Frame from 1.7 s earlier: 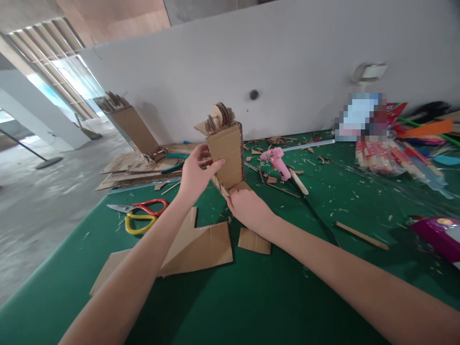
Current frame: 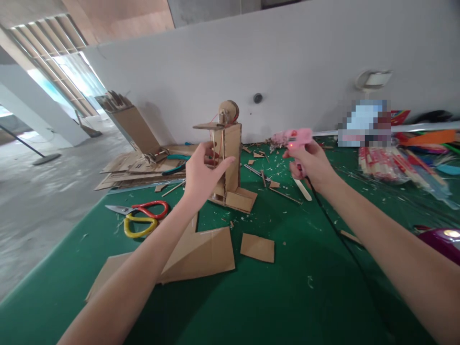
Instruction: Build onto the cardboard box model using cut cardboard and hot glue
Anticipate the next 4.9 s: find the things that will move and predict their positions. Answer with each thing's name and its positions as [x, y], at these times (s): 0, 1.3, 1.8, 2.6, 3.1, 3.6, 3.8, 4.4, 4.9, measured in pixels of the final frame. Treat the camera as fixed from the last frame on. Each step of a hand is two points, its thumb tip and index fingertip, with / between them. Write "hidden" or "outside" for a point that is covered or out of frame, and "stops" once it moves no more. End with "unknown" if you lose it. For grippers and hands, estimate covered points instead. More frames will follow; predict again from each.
cardboard box model with wheel: [227, 160] [236, 162] [235, 159] stops
pink hot glue gun: [296, 141] [319, 181] [322, 183] [331, 176] [264, 217] [254, 222] [257, 222] [255, 221] [252, 221]
left hand: [232, 160]/[219, 147] [236, 161]/[223, 152] [273, 187]/[262, 174] [280, 249]/[276, 246] [202, 186]/[198, 175] [239, 162]/[231, 153] [242, 165]/[233, 156] [241, 164]/[234, 158] [242, 164]/[233, 161]
right hand: [285, 150]/[288, 153] [315, 184]/[303, 196] [318, 188]/[306, 205] [326, 182]/[312, 192] [264, 226]/[272, 234] [260, 235]/[264, 236] [260, 233]/[265, 235] [258, 231]/[264, 236] [256, 231]/[261, 235]

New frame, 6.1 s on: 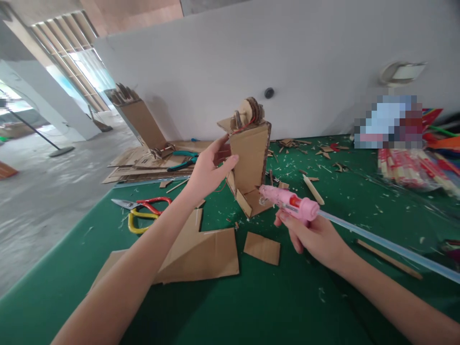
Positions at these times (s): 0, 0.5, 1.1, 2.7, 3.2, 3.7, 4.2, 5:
pink hot glue gun: [290, 201] [267, 194] [265, 195] [260, 191] [280, 193] [359, 154] [325, 163] [309, 172]
left hand: [239, 156]/[238, 139] [241, 194]/[236, 163] [240, 195]/[241, 169] [239, 195]/[239, 173] unknown
right hand: [278, 213]/[278, 226] [261, 205]/[257, 210] [260, 207]/[258, 215] [255, 201]/[259, 214] [270, 206]/[267, 213] [338, 156]/[329, 168] [313, 167]/[309, 181] [303, 176]/[319, 197]

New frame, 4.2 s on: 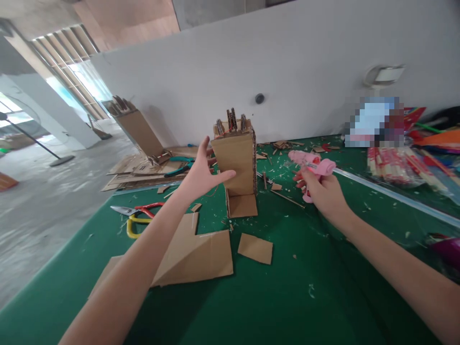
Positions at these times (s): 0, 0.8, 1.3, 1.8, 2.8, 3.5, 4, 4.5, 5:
pink hot glue gun: [310, 165] [298, 173] [305, 167] [315, 167] [299, 186] [293, 189] stops
small rectangular cardboard piece: [255, 248] [255, 248] [258, 239] [235, 207] [248, 193] [251, 196] [254, 198] stops
left hand: [232, 172]/[213, 137] [221, 172]/[215, 158] [257, 244]/[254, 241] [238, 210]/[236, 208] [242, 192]/[240, 195] [252, 203]/[251, 195] [257, 205]/[254, 192] [254, 203]/[254, 193] [259, 204]/[255, 196]
right hand: [300, 169]/[298, 182] [293, 177]/[309, 197] [298, 174]/[310, 193] [304, 175]/[295, 185] [290, 194]/[286, 205] [286, 197]/[284, 208] [286, 196]/[282, 206] [284, 198]/[284, 209] [285, 198]/[286, 209]

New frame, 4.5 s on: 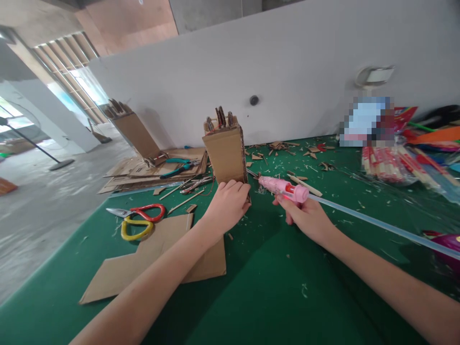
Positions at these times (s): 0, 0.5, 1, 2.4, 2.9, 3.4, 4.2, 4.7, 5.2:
pink hot glue gun: [284, 189] [283, 189] [298, 195] [285, 212] [285, 215] [284, 212] [285, 216] [284, 215] [286, 219]
small rectangular cardboard piece: [247, 198] [249, 199] [231, 205] [228, 233] stops
left hand: [248, 202]/[248, 193] [253, 203]/[249, 195] [229, 208]/[233, 208] [225, 229]/[230, 231] [225, 229]/[229, 233] [226, 230]/[229, 234] [228, 226]/[229, 230] stops
right hand: [277, 197]/[277, 208] [277, 197]/[280, 208] [289, 198]/[285, 217] [278, 220]/[294, 241] [277, 223]/[294, 242] [277, 219]/[286, 240] [280, 227]/[299, 248] [279, 223]/[292, 243] [281, 230]/[299, 249]

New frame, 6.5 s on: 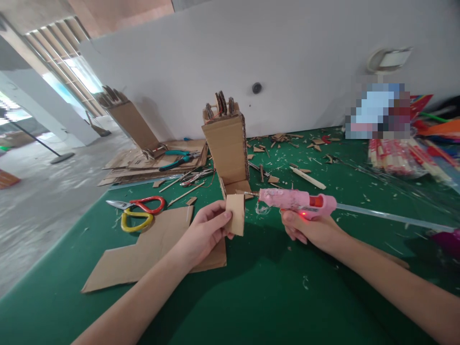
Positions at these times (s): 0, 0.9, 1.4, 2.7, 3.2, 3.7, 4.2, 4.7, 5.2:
pink hot glue gun: [298, 201] [292, 205] [293, 202] [291, 206] [293, 201] [291, 206] stops
left hand: [234, 211]/[235, 211] [233, 209]/[232, 209] [232, 210]/[232, 209] [231, 208]/[229, 209] [233, 210]/[231, 210] [230, 207]/[228, 209] stops
right hand: [279, 212]/[293, 228] [271, 218]/[274, 223] [273, 212]/[274, 219] [276, 217]/[290, 234] [279, 208]/[282, 222] [278, 217]/[289, 234] [277, 223]/[289, 237] [277, 221]/[291, 236] [275, 225]/[293, 236]

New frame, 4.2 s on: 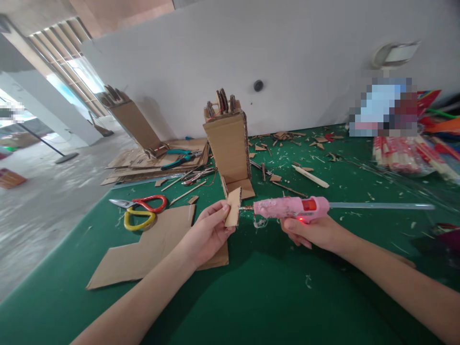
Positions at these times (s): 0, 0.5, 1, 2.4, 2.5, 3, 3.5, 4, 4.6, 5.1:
pink hot glue gun: [293, 208] [292, 206] [291, 205] [293, 203] [292, 204] [291, 212] [291, 206] [297, 202] [295, 160] [290, 155]
small rectangular cardboard piece: [233, 207] [232, 206] [232, 205] [233, 206] [233, 206] [232, 206] [233, 206] [231, 204] [233, 213] [240, 214]
left hand: [231, 205]/[228, 207] [230, 204]/[227, 206] [230, 203]/[227, 205] [231, 204]/[228, 206] [231, 205]/[228, 206] [230, 205]/[227, 204] [230, 204]/[227, 206] [228, 202]/[226, 204] [231, 210]/[229, 211] [237, 212]/[234, 217]
right hand: [279, 222]/[291, 236] [279, 220]/[293, 235] [277, 224]/[295, 235] [276, 215]/[282, 227] [276, 217]/[281, 228] [277, 232]/[290, 243] [278, 221]/[287, 235] [286, 215]/[288, 233] [287, 164]/[292, 179] [285, 164]/[303, 172]

